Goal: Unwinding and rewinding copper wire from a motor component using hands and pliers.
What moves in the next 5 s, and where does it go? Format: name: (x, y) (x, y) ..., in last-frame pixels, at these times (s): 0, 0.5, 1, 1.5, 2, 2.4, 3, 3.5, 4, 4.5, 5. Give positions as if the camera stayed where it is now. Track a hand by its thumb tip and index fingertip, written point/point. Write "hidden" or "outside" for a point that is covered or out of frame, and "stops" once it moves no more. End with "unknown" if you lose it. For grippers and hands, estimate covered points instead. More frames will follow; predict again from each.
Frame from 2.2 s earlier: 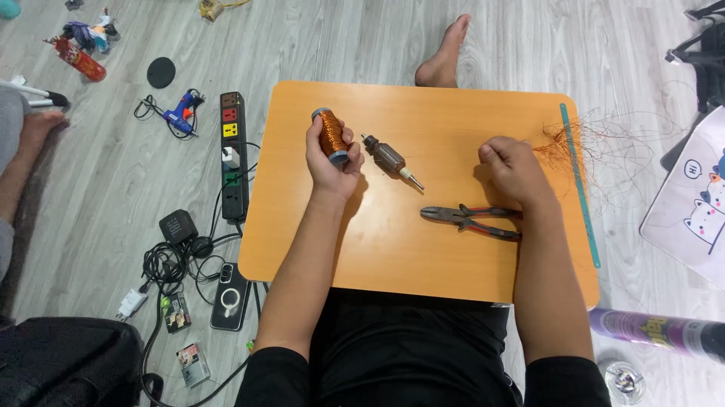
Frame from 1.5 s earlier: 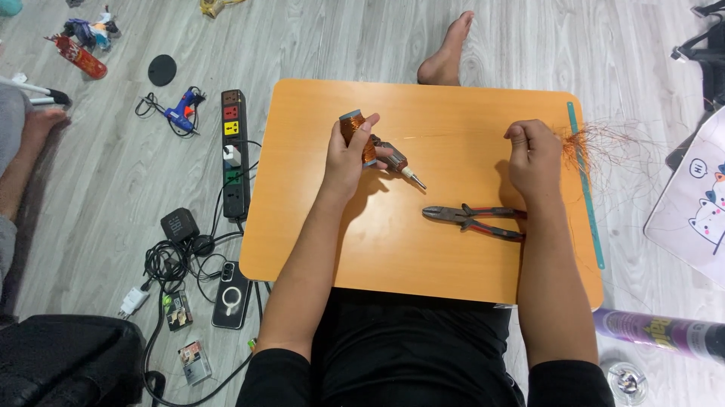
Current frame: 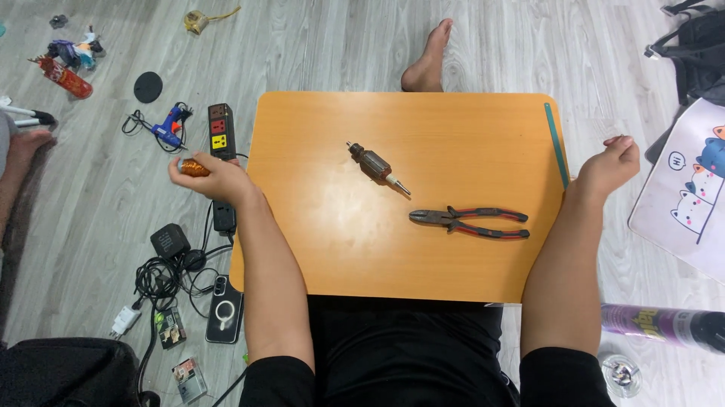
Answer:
spool of copper wire: (194, 167) (213, 151) (336, 148) (348, 143) (384, 151) (412, 166) (415, 185) (427, 174) (429, 175) (426, 172) (431, 156)
left hand: (194, 158)/(180, 158) (213, 137)/(197, 137) (351, 136)/(338, 127) (359, 134)/(350, 119) (394, 156)/(380, 122) (416, 174)/(414, 152) (383, 149)/(424, 164) (403, 164)/(432, 149) (400, 169)/(431, 144) (394, 169)/(429, 141) (385, 154)/(414, 143)
right hand: (632, 141)/(608, 147) (645, 156)/(621, 151) (429, 163)/(436, 128) (415, 172)/(409, 172) (430, 172)/(423, 169) (438, 169)/(431, 167) (427, 178)/(422, 167) (446, 150)/(435, 154) (451, 143)/(429, 157) (450, 141)/(427, 159) (454, 133)/(452, 156)

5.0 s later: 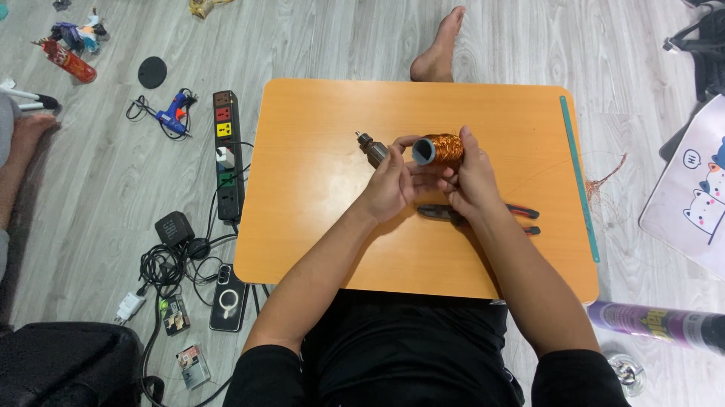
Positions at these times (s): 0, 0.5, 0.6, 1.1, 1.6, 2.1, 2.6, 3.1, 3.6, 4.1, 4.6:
spool of copper wire: (438, 149) (426, 153) (411, 141) (407, 149) (406, 142) (399, 152) (397, 156) (402, 152) (412, 157) (410, 161) (408, 166)
left hand: (391, 146)/(422, 136) (445, 170)/(433, 137) (430, 159)/(417, 133) (425, 165)/(415, 141) (410, 148)/(397, 122) (382, 131)/(401, 124) (383, 130)/(412, 128) (396, 135)/(406, 123) (405, 141)/(418, 130) (412, 148)/(423, 136) (401, 144)/(418, 145)
right hand: (463, 126)/(460, 150) (446, 138)/(428, 148) (444, 139)/(431, 148) (505, 119)/(493, 128) (506, 119)/(495, 127) (495, 121)/(484, 130) (449, 149)/(450, 154) (417, 170)/(413, 170) (425, 161)/(425, 158) (424, 166)/(421, 167) (438, 158)/(442, 154)

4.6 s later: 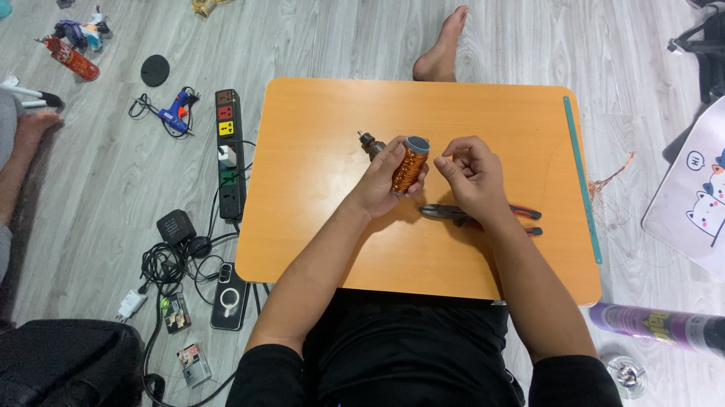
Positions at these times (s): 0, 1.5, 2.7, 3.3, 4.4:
spool of copper wire: (410, 165) (430, 205) (417, 169) (427, 127) (518, 130)
left hand: (404, 142)/(420, 144) (434, 195)/(426, 198) (404, 143)/(418, 151) (424, 119)/(424, 102) (228, 267)/(213, 260)
right hand: (440, 157)/(444, 153) (438, 176)/(438, 191) (457, 156)/(443, 153) (467, 141)/(448, 131) (533, 138)/(500, 117)

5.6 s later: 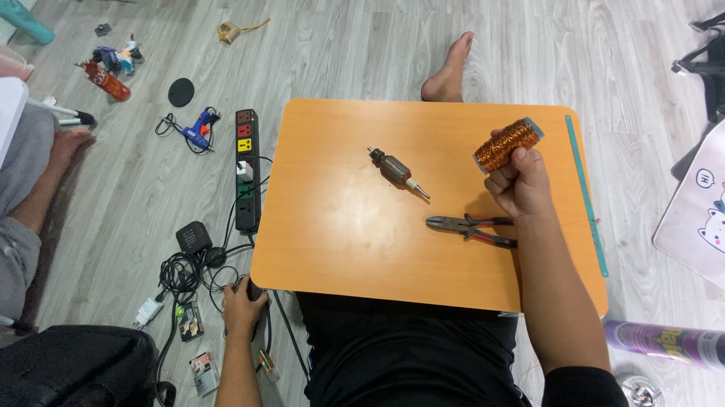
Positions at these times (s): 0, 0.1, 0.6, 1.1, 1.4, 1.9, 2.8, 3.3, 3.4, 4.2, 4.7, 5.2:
smartphone in black case: (253, 296) (253, 296) (253, 295) (254, 295) (254, 295) (247, 301) (242, 297) (245, 299) (247, 297) (247, 293) (247, 293) (243, 274)
left hand: (266, 292)/(248, 272) (267, 292)/(248, 271) (266, 292)/(248, 272) (266, 291)/(248, 272) (266, 291)/(248, 272) (268, 299)/(223, 296) (225, 289)/(253, 287) (228, 293)/(258, 281) (229, 294)/(256, 279) (220, 288)/(257, 271) (218, 286)/(251, 272) (262, 292)/(252, 269)

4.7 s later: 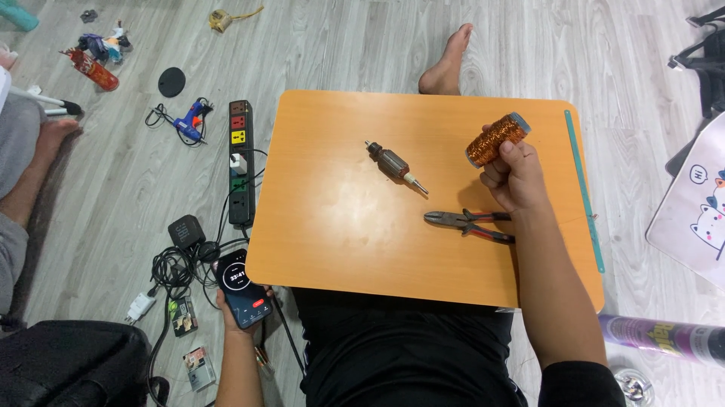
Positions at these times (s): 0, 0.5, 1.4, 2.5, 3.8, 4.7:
smartphone in black case: (242, 288) (238, 269) (239, 267) (239, 268) (225, 251) (215, 231)
left hand: (212, 281)/(247, 267) (258, 287)/(248, 264) (243, 276)/(240, 267) (213, 269)/(243, 266) (204, 249)/(226, 236) (191, 236)/(207, 213)

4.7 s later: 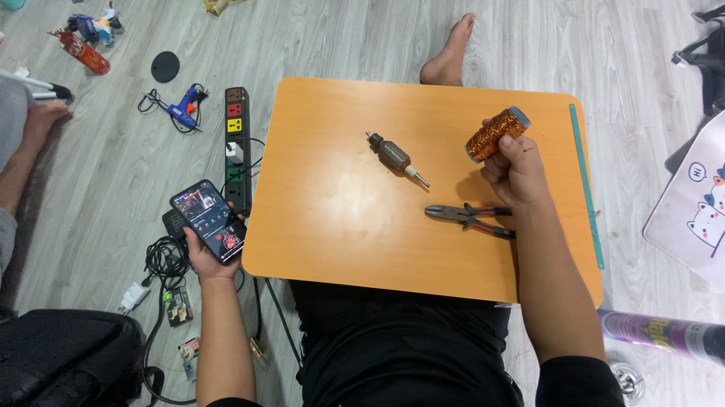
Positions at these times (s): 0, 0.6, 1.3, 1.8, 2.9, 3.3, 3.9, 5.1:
spool of copper wire: (497, 135) (497, 134) (493, 135) (479, 139) (425, 136) (421, 134) (421, 133) (437, 143)
smartphone in black case: (211, 222) (214, 247) (236, 297) stops
left hand: (186, 227)/(203, 203) (186, 244)/(214, 227) (217, 281)/(216, 280) (169, 224)/(172, 214) (434, 146)/(422, 110) (428, 144)/(418, 111) (430, 145)/(413, 108) (447, 159)/(436, 118)
right hand: (501, 137)/(485, 126) (502, 137)/(485, 125) (498, 137)/(483, 126) (476, 143)/(478, 152) (456, 150)/(446, 157) (455, 161)/(445, 165) (447, 164)/(435, 168) (459, 152)/(456, 152)

